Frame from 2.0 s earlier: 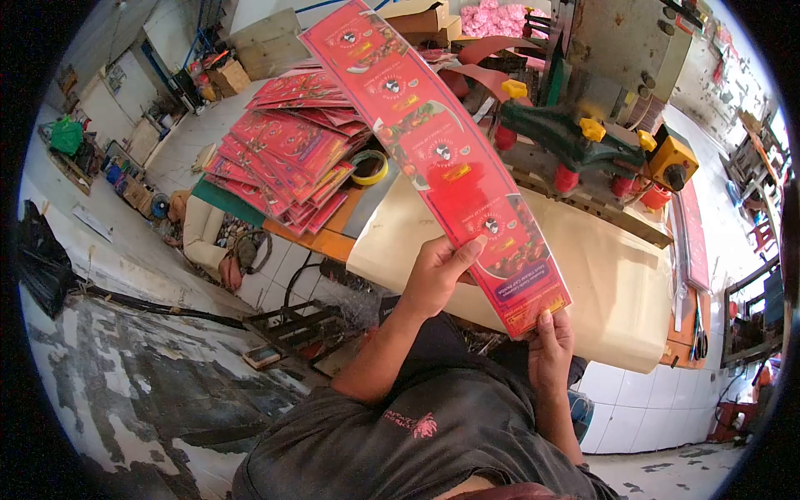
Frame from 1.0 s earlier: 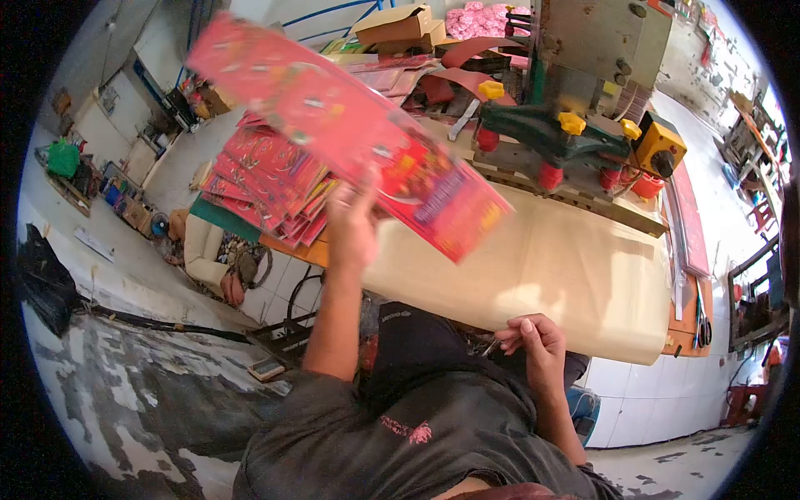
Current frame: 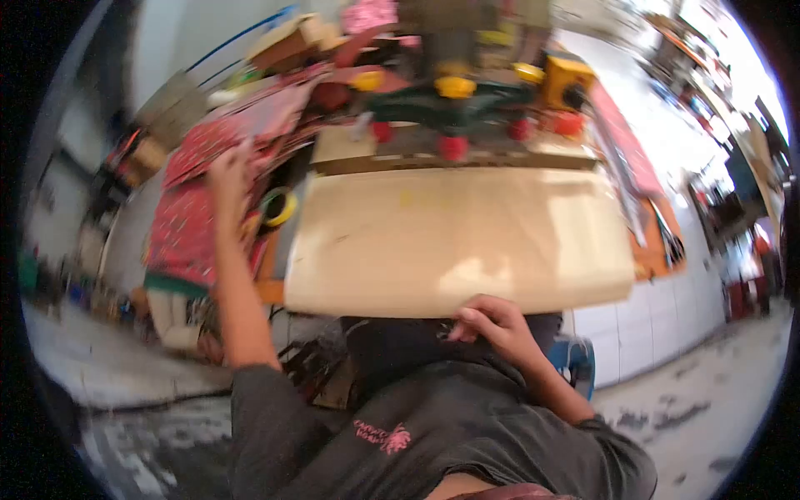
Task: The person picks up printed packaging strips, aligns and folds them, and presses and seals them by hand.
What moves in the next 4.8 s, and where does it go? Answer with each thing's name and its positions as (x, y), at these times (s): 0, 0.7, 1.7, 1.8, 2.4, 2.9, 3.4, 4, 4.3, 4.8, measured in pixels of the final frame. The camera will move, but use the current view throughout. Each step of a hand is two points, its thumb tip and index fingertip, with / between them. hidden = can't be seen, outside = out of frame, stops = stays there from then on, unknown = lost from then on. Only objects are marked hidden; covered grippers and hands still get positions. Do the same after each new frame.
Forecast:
red printed packaging strip: (235, 129) (257, 116) stops
red printed packaging strip: (622, 137) (622, 137) (622, 130) (621, 130) (624, 129) (628, 128) (641, 126) (727, 179) (597, 183) (494, 255)
left hand: (244, 142)/(253, 158) (289, 260)/(299, 269) (330, 261)/(338, 274) (330, 261)/(338, 273) (332, 262)/(339, 273) (333, 262)/(340, 272) (332, 260)/(339, 272) (333, 259)/(341, 272) (326, 257)/(346, 262) (289, 252)/(285, 249)
right hand: (473, 305)/(462, 311) (653, 178)/(655, 177) (643, 174)/(657, 189) (637, 174)/(655, 188) (645, 175)/(661, 182) (661, 164)/(656, 176) (673, 162)/(671, 161) (702, 316)/(699, 305) (693, 296)/(684, 288) (642, 238)/(634, 237)

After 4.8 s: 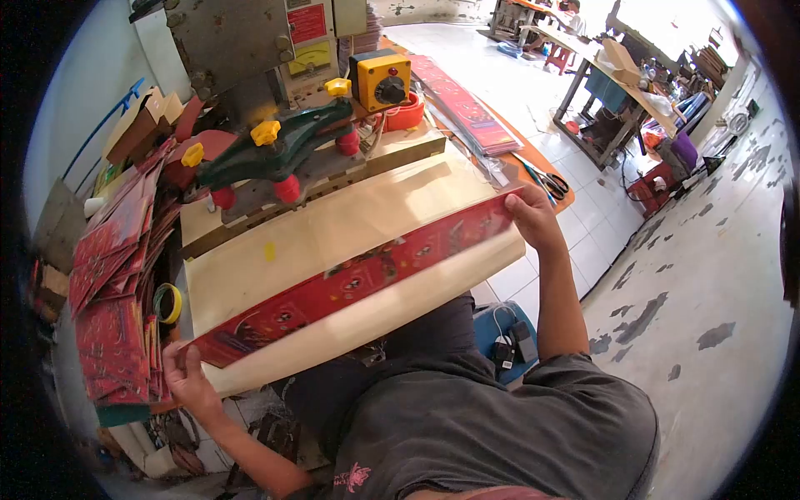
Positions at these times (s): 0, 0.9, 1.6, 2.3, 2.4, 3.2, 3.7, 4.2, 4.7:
red printed packaging strip: (356, 278) (344, 271) (337, 275) (318, 282) (316, 282) (320, 286) (337, 278) (338, 277) (328, 239)
left hand: (189, 346)/(185, 344) (184, 348)/(190, 348) (174, 345)/(178, 344) (181, 339)/(176, 327) (180, 338)/(175, 326) (186, 335)/(171, 315) (189, 331)/(179, 313) (192, 328)/(178, 310) (205, 283)/(199, 276)
right hand: (508, 195)/(500, 197) (491, 209)/(485, 213) (492, 209)/(486, 210) (496, 201)/(487, 203) (495, 201)/(486, 204) (488, 205)/(482, 205) (486, 205)/(479, 202) (481, 205)/(474, 200) (444, 187)/(443, 176)

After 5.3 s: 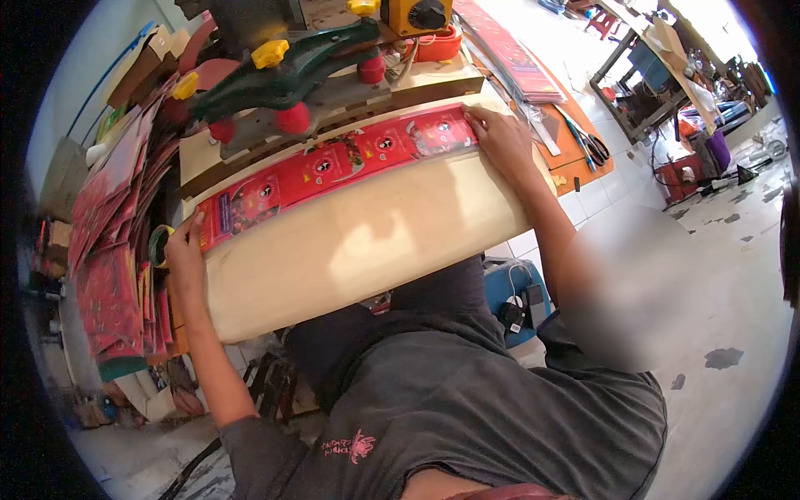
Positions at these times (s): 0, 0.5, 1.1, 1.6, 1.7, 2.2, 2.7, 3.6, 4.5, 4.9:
red printed packaging strip: (334, 164) (313, 171) (307, 173) (310, 172) (312, 173) (328, 165) (322, 168) stops
left hand: (200, 214)/(196, 211) (198, 219)/(195, 214) (197, 214)/(195, 213) (198, 216)/(195, 212) (198, 216)/(198, 212) (199, 211)/(195, 211) (199, 212)/(195, 213) (198, 233)/(196, 229) stops

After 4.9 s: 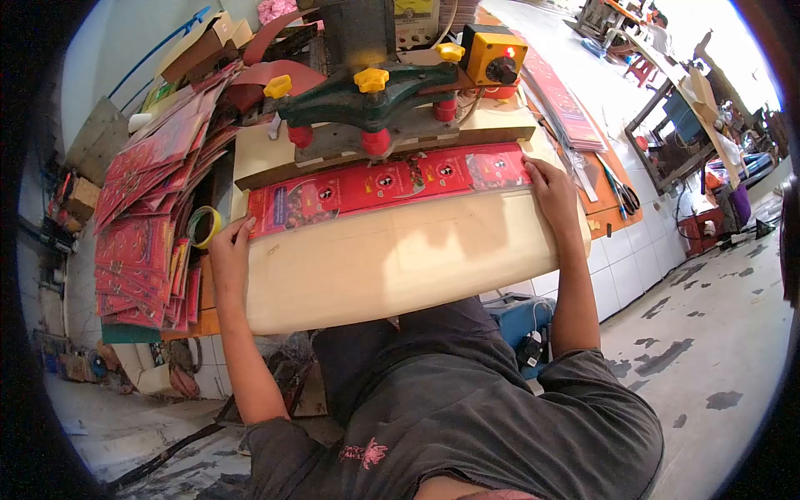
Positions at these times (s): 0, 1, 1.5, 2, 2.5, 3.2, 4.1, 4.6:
red printed packaging strip: (386, 182) (387, 183) (387, 183) (385, 183) (385, 182) (386, 182) (378, 285) (394, 306)
left hand: (251, 220)/(247, 216) (251, 220)/(248, 217) (252, 221)/(248, 218) (251, 219)/(249, 218) (253, 213)/(246, 207) (247, 216)/(245, 208) (193, 349)/(185, 342) (387, 250)/(385, 228)
right hand: (531, 165)/(528, 159) (530, 164)/(528, 159) (530, 164)/(529, 158) (530, 165)/(528, 159) (529, 159)/(532, 143) (536, 160)/(541, 139) (516, 216)/(506, 196) (463, 250)/(454, 229)

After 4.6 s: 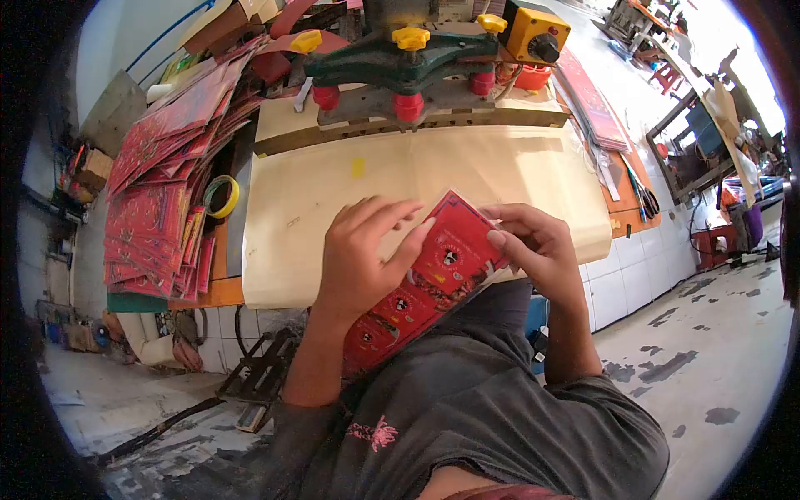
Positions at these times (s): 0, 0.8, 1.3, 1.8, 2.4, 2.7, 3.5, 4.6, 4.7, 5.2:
red printed packaging strip: (419, 285) (425, 292) (440, 271) (553, 280) (583, 269) (549, 261) (473, 206) (371, 231) (375, 231) (431, 206)
left hand: (417, 227)/(417, 204) (422, 214)/(420, 204) (261, 233)/(255, 228) (169, 336)/(165, 335) (173, 339)/(157, 332) (166, 324)/(153, 317) (419, 264)/(410, 253) (250, 247)/(246, 232) (254, 246)/(248, 230) (215, 256)/(214, 253)
right hand: (493, 233)/(485, 211) (483, 247)/(474, 220) (573, 215)/(571, 196) (698, 222)/(696, 210) (696, 231)/(689, 224) (679, 208)/(670, 195) (543, 173)/(526, 164) (551, 223)/(532, 208) (547, 230)/(529, 218) (634, 185)/(624, 173)

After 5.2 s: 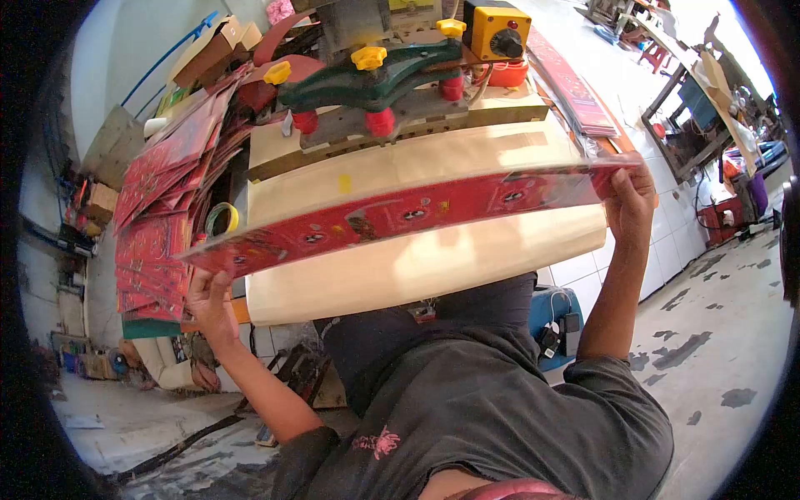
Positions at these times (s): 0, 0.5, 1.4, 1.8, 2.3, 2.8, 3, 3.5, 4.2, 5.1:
red printed packaging strip: (406, 215) (411, 212) (430, 267) (427, 258) (408, 216) (405, 173) (405, 172) (403, 173) (391, 178) (385, 175)
left hand: (218, 279)/(217, 276) (237, 266)/(233, 259) (232, 282)/(237, 257) (231, 276)/(238, 261) (251, 237)/(237, 226) (268, 200)/(266, 196) stops
right hand: (617, 169)/(607, 158) (608, 179)/(601, 168) (611, 212)/(581, 189) (593, 192)/(572, 186) (546, 172)/(544, 164) (528, 139)/(533, 140) stops

